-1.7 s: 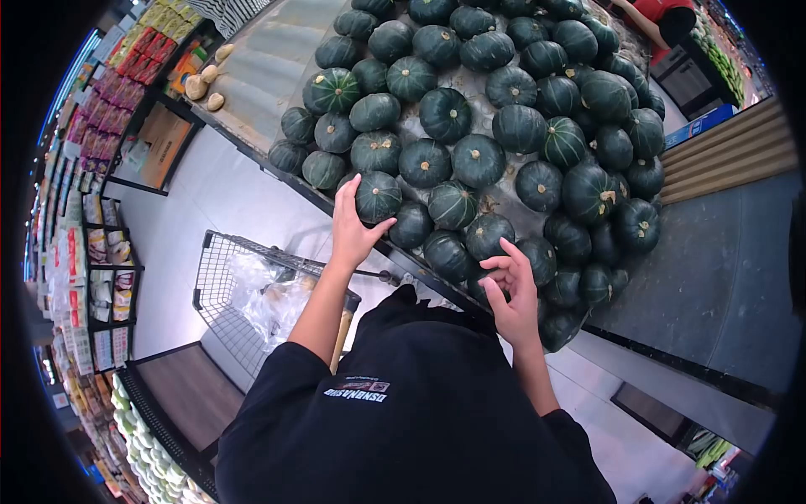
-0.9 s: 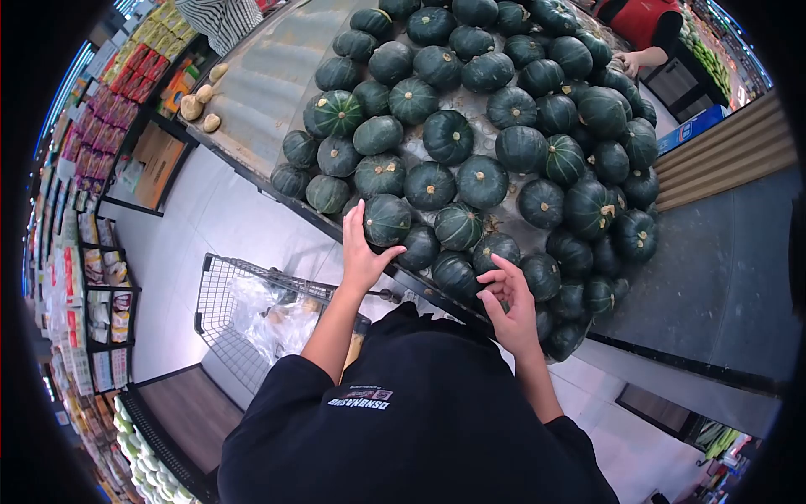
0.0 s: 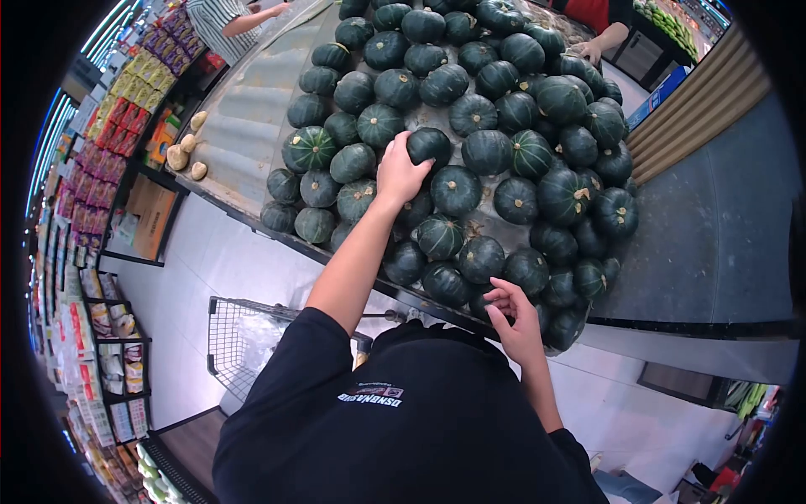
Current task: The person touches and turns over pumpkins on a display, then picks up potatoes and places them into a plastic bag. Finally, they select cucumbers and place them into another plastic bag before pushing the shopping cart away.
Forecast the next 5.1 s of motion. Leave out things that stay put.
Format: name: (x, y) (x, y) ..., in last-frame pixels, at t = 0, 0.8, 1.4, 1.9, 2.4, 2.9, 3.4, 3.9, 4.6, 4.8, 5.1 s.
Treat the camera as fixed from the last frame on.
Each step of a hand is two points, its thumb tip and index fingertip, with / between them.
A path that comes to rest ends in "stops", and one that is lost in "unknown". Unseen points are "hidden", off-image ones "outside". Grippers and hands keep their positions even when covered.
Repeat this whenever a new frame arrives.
dark green ribbed pumpkin: (428, 147) (402, 166) stops
bright green striped pumpkin: (309, 150) (309, 144) (339, 120) (428, 125) stops
dark green squat pumpkin: (443, 84) (443, 84) (443, 84) (443, 84) (445, 83) (441, 69) (461, 115) (489, 225) stops
large dark green pumpkin with tan stem: (563, 195) (563, 195) (563, 195) (563, 195) (563, 195) (563, 195) (563, 195) (563, 195) (563, 196) (560, 194) (537, 244)
left hand: (431, 160)/(408, 133) (322, 146)/(288, 129) (352, 129)/(315, 104) (440, 125)/(416, 103) (454, 101)/(427, 67) (452, 63)/(428, 64) (459, 112)/(457, 88) (465, 247)/(501, 210) (479, 258)/(493, 199) (487, 262)/(492, 199) (491, 259)/(491, 198)
right hand: (490, 309)/(492, 281) (488, 296)/(489, 269) (491, 294)/(491, 267) (501, 298)/(505, 271) (505, 297)/(510, 271) (514, 301)/(520, 275) (504, 253)/(508, 224) (470, 249)/(513, 206) (553, 216)/(592, 185) (542, 208)/(583, 175) (519, 264)/(553, 215)

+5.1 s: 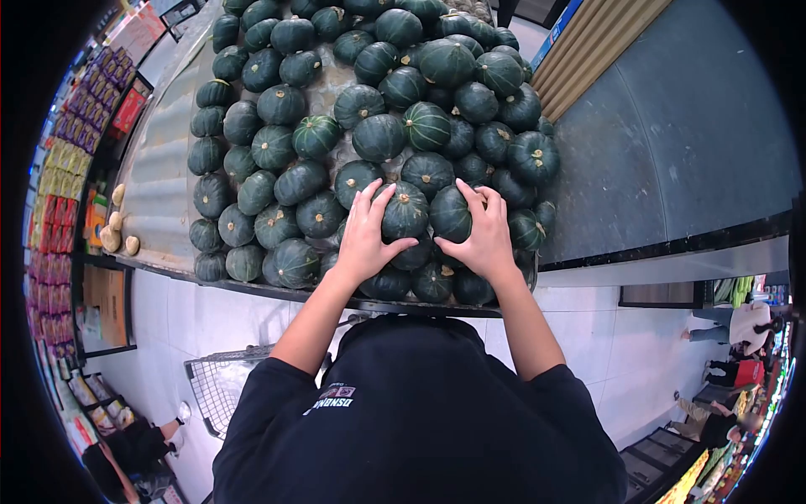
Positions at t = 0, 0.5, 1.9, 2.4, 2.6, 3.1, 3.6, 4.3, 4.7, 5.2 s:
dark green squat pumpkin: (402, 210) (397, 210) (397, 210) (397, 210) (397, 210) (397, 210) (400, 211) (341, 89) (337, 93) (345, 92)
dark green round pumpkin: (378, 137) (381, 137) (474, 160) stops
gray-green pumpkin: (359, 107) (359, 107) (359, 107) (379, 129) (381, 133) (378, 136) stops
left hand: (413, 243)/(392, 185) (390, 167)/(370, 124) (431, 109)/(412, 84) (393, 149)/(377, 103) (398, 153)/(382, 110) (393, 158)/(379, 110) (407, 243)/(407, 187) (354, 106)/(332, 68) (351, 110)/(330, 71) (362, 99)/(345, 71)
right hand: (443, 240)/(462, 180) (447, 250)/(496, 205) (480, 265)/(500, 231) (482, 264)/(497, 234) (481, 263)/(495, 232) (473, 255)/(491, 223) (442, 241)/(487, 194) (432, 235)/(471, 186) stops

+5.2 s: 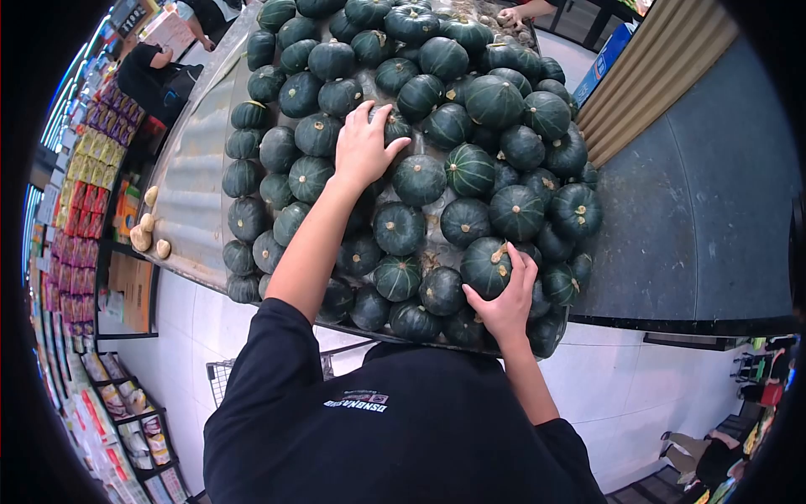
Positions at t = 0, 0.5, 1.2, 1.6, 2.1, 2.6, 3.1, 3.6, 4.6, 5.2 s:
large dark green pumpkin with tan stem: (490, 267) (489, 266) (427, 181) (374, 102) (367, 111) (345, 124) (346, 125) (375, 93) stops
left hand: (405, 139)/(387, 106) (403, 142)/(368, 110) (382, 185)/(355, 146) (382, 185)/(359, 146) (384, 192)/(364, 154) (335, 172)/(324, 165) (329, 193)/(318, 181) (324, 222)/(313, 208) (311, 294)/(307, 291) (270, 263)/(278, 256)
right hand: (469, 287)/(512, 244) (469, 288)/(511, 244) (414, 212)/(448, 145) (345, 117)/(387, 75) (350, 134)/(372, 85) (340, 153)/(346, 98) (342, 154)/(351, 92) (362, 124)/(391, 68) (429, 320)/(427, 282) (341, 324)/(316, 282)

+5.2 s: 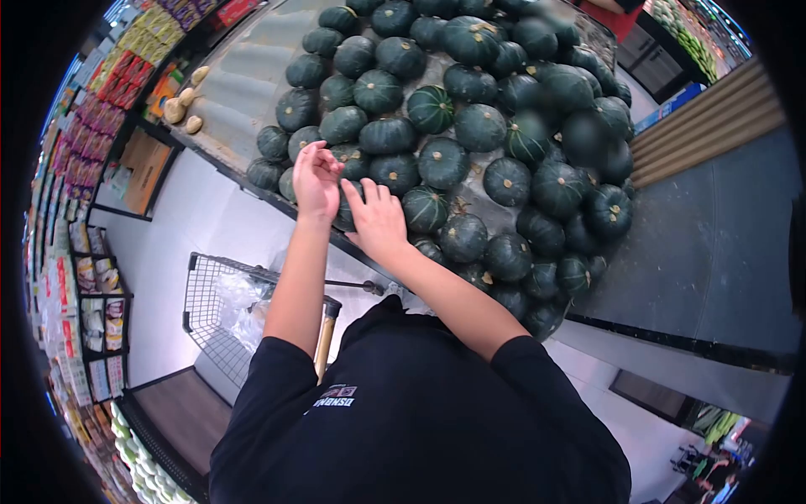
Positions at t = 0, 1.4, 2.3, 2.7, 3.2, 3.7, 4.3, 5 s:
dark green pumpkin with faint stripes: (355, 205) (471, 198) stops
wire shopping cart: (252, 315) (253, 320) (259, 340) (262, 336) (257, 333) (240, 313) (224, 278) (180, 260)
left hand: (310, 147)/(321, 143) (307, 316)/(294, 305) (335, 368)/(327, 356) (297, 418)/(283, 410) (285, 404)/(277, 402) (257, 381)/(252, 380) (233, 354)/(229, 352) (236, 277)/(227, 259)
right hand: (353, 235)/(348, 181) (508, 290)/(526, 259) (331, 353)/(321, 343) (337, 366)/(337, 358) (333, 350)/(330, 337) (305, 320)/(307, 312) (266, 286)/(267, 277) (236, 239)/(232, 235)

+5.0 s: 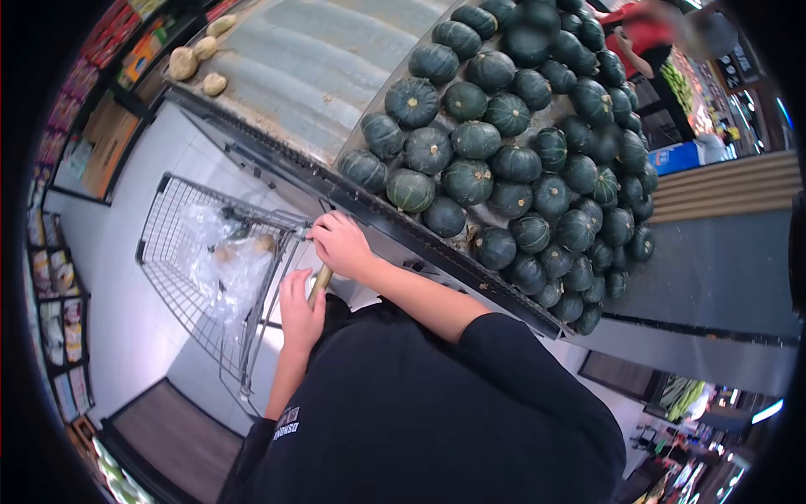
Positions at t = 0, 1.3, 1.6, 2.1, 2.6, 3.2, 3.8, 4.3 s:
lighter green squat pumpkin: (475, 140) (480, 138) (479, 138) (486, 135) (549, 147) (522, 105) (547, 64) (507, 46)
small green pumpkin: (466, 102) (466, 102) (466, 102) (466, 102) (471, 101) (464, 117) stops
wire shopping cart: (220, 271) (228, 203) stops
left hand: (320, 294)/(309, 271) (499, 150)/(472, 118) (495, 147)/(471, 114) (486, 158)/(491, 105) (475, 122)/(479, 86) (470, 142)/(481, 103) (487, 104)/(502, 63) (497, 101)/(492, 60)
right hand: (319, 244)/(313, 239) (492, 168)/(545, 158) (494, 168)/(546, 157) (500, 144)/(519, 127) (580, 148)/(568, 136) (545, 99)/(539, 100) (543, 65)/(564, 60) (498, 57)/(525, 29)

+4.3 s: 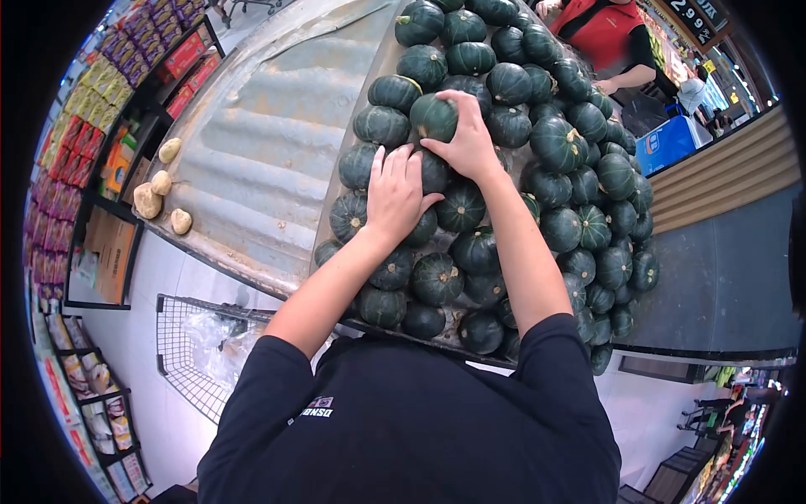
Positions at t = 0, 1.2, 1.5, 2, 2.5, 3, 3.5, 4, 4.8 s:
large dark green pumpkin with tan stem: (558, 145) (558, 145) (559, 147) (569, 122) (553, 121) (459, 158) hidden hidden hidden
wire shopping cart: (214, 349) (214, 349) (214, 349) (214, 349) (232, 382) (219, 400) (213, 432) (202, 439) (158, 390)
left hand: (440, 195)/(420, 150) (420, 225)/(411, 182) (360, 286)/(349, 260) (311, 332)/(297, 316) (292, 378)/(270, 365) (300, 402)/(284, 392) (287, 475)/(286, 476) (271, 477)/(270, 477) (205, 396)/(203, 393)
right hand: (426, 141)/(447, 91) (494, 198)/(511, 158) (539, 165)/(587, 137) (551, 134)/(589, 102) (542, 143)/(578, 97) (375, 296)/(369, 285) (276, 399)/(279, 391) (282, 429)/(273, 411) (236, 407)/(228, 384)

